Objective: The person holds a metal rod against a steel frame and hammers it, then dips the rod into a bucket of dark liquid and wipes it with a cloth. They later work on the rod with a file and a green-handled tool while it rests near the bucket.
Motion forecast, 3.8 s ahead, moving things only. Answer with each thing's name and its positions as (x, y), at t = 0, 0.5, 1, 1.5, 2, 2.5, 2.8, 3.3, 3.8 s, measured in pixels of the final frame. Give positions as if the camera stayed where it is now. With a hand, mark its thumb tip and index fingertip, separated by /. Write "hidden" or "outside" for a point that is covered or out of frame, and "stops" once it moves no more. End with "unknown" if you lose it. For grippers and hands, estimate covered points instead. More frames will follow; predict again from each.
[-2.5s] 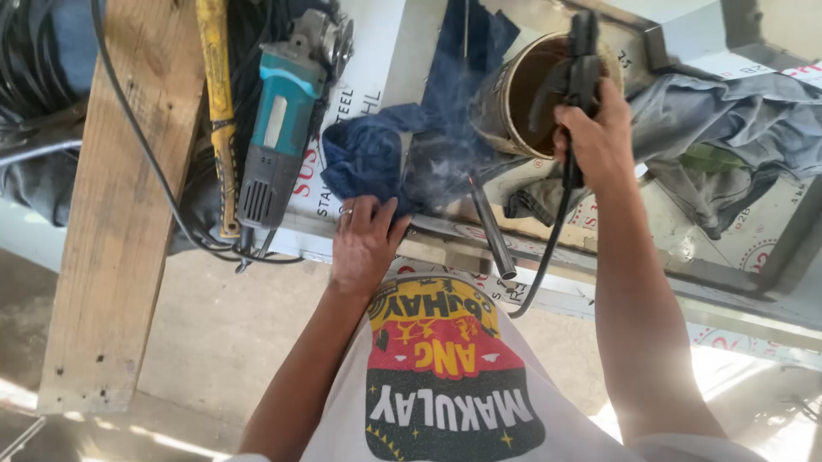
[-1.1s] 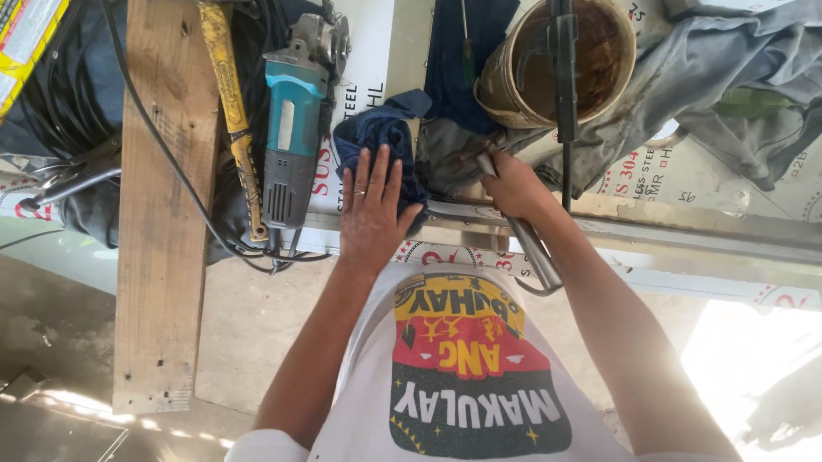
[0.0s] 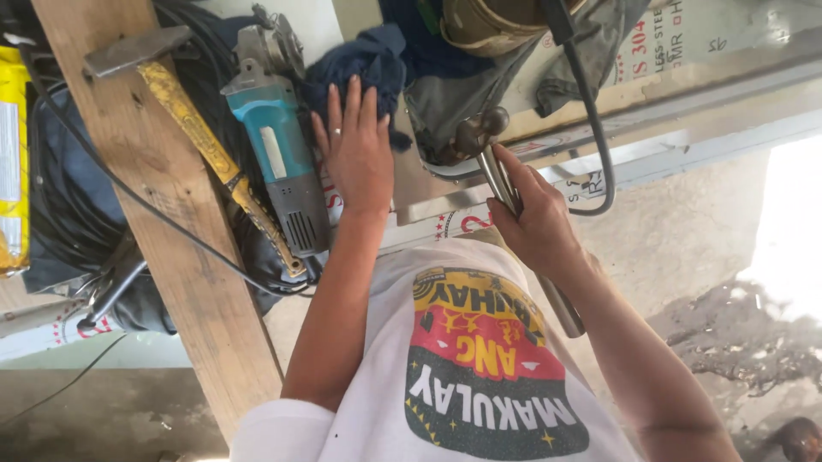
ball-peen hammer with steel handle: (520, 218) (499, 216) (531, 219) (515, 220) (540, 206) (544, 200) (520, 214) (532, 203) (536, 214)
crumpled blue cloth: (360, 77) (356, 65) (351, 50) (355, 44) (357, 42) (357, 40) stops
left hand: (392, 120)/(378, 92) (383, 108)/(368, 78) (375, 90)/(355, 64) (379, 85)/(359, 61) (379, 82)/(360, 56) stops
right hand: (493, 203)/(499, 144) (470, 205)/(469, 152) (513, 171)/(505, 146) (498, 165)/(471, 162) (528, 143)/(503, 153) (542, 132)/(517, 133) (496, 154)/(473, 154) (502, 139)/(487, 129) (485, 160)/(472, 171)

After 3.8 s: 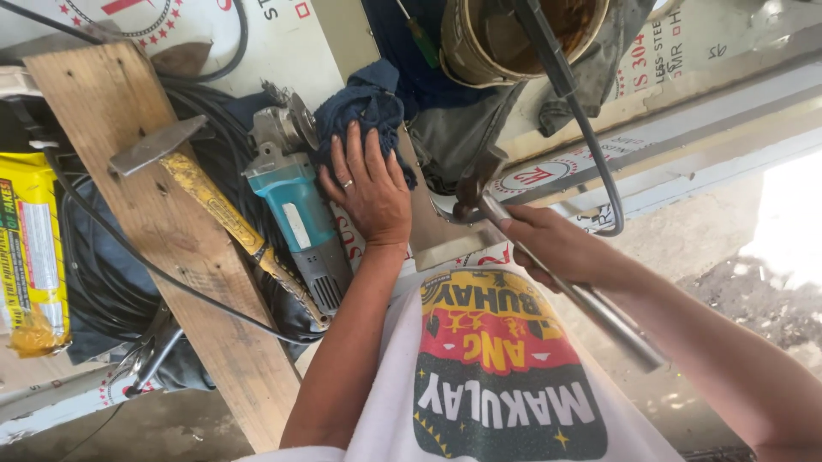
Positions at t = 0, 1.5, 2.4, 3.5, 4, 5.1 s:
ball-peen hammer with steel handle: (559, 267) (524, 282) (525, 285) (525, 285) (534, 266) (529, 260)
right hand: (503, 223)/(490, 228) (487, 237)/(489, 248) (488, 232)/(491, 247) (483, 236)/(490, 255) (506, 212)/(513, 236) (490, 219)/(500, 232)

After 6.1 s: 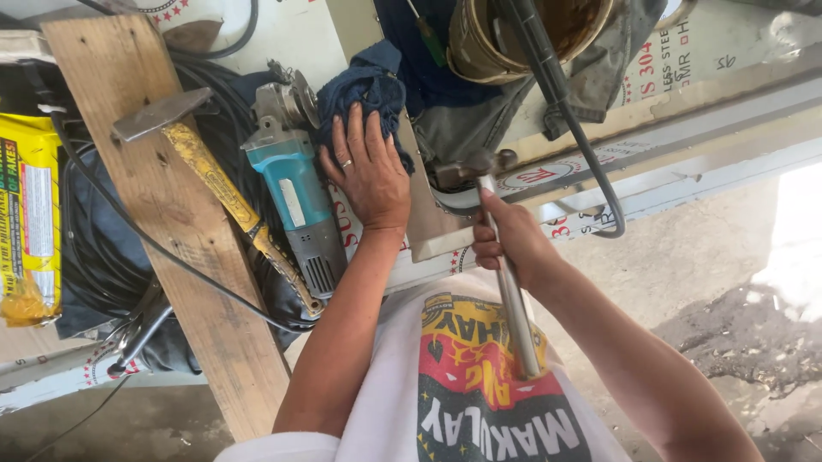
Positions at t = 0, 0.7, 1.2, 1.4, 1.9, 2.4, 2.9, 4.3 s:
black welding electrode holder with rod: (534, 44) (534, 44) (534, 44) (534, 44) (534, 44) (552, 52) (587, 173) (529, 209)
ball-peen hammer with steel handle: (505, 263) (511, 276) (564, 239) (561, 249) (510, 180) (498, 154) stops
crumpled blue cloth: (362, 98) (366, 99) (367, 95) (370, 95) (368, 114) (373, 131) (376, 141) (379, 166)
left hand: (389, 136)/(371, 110) (392, 136)/(374, 112) (394, 137)/(375, 112) (396, 137)/(378, 111) (398, 145)/(379, 123) (436, 180)/(393, 141) (435, 184)/(409, 168) (521, 232)/(526, 224)
right hand: (485, 190)/(484, 219) (493, 207)/(491, 233) (522, 175)/(533, 204) (509, 194)/(525, 225) (480, 156)/(486, 131) (521, 51)/outside (577, 186)/(575, 141) (537, 218)/(565, 193)

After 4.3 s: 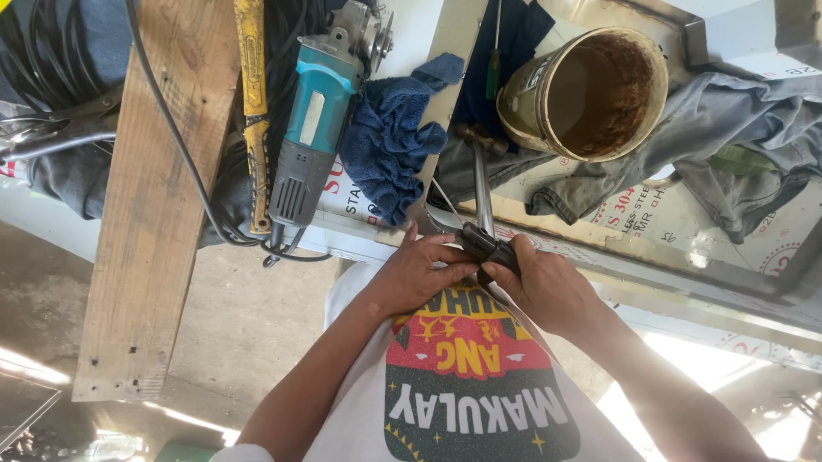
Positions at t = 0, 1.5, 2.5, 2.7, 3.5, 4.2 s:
black welding electrode holder with rod: (495, 254) (573, 228) (651, 105) (669, 99) (684, 155) (684, 155)
ball-peen hammer with steel handle: (482, 190) (482, 190) (482, 190) (482, 190) (504, 236) (477, 293)
crumpled blue cloth: (392, 139) (402, 132) (402, 122) (403, 121) (410, 120) (417, 109)
left hand: (470, 271)/(475, 269) (452, 245)/(454, 226) (418, 197)/(417, 162) (423, 198)/(426, 165) (440, 195)/(444, 169) (440, 185)/(447, 172)
right hand: (489, 268)/(521, 263) (555, 246)/(556, 243) (641, 88)/(652, 90) (606, 130)/(615, 119) (494, 193)/(491, 204) (481, 249)/(475, 257)

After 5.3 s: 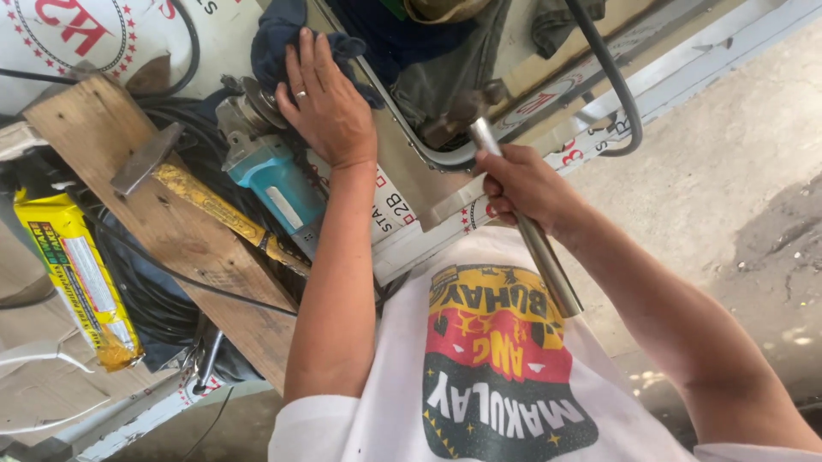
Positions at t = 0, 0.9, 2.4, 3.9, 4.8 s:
ball-peen hammer with steel handle: (516, 205) (530, 189) (536, 189) (518, 219) (524, 205)
crumpled blue cloth: (298, 54) (297, 40) (296, 39) (293, 34) (290, 35)
right hand: (477, 153)/(481, 172) (495, 136)/(494, 157) (502, 159)/(506, 141) (495, 193)/(512, 145) (487, 182)/(498, 137)

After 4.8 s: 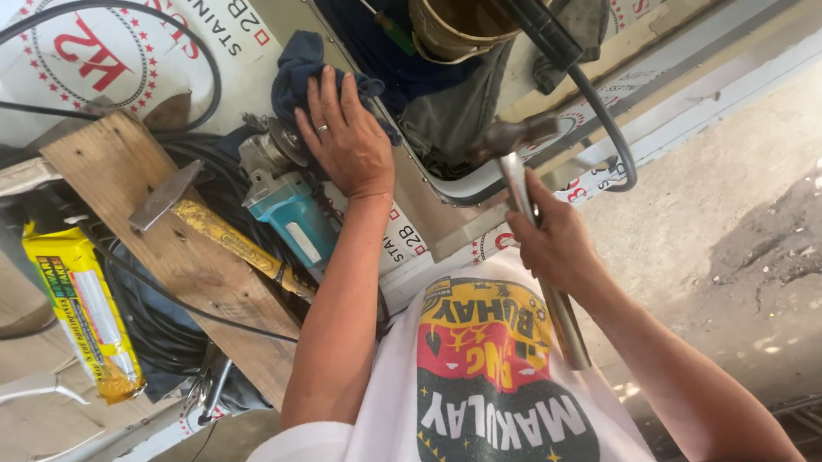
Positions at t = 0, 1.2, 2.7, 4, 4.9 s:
ball-peen hammer with steel handle: (539, 246) (529, 255) (528, 255) (473, 146) (470, 139)
crumpled blue cloth: (316, 80) (313, 82) (309, 77) (266, 75) outside
left hand: (356, 102)/(345, 73) (354, 104)/(345, 78) (356, 99)/(343, 71) (329, 42)/(282, 11) (331, 29)/outside
right hand: (503, 222)/(512, 177) (492, 237)/(495, 185) (496, 222)/(502, 178) (446, 125)/(454, 109) (443, 122)/(456, 91)

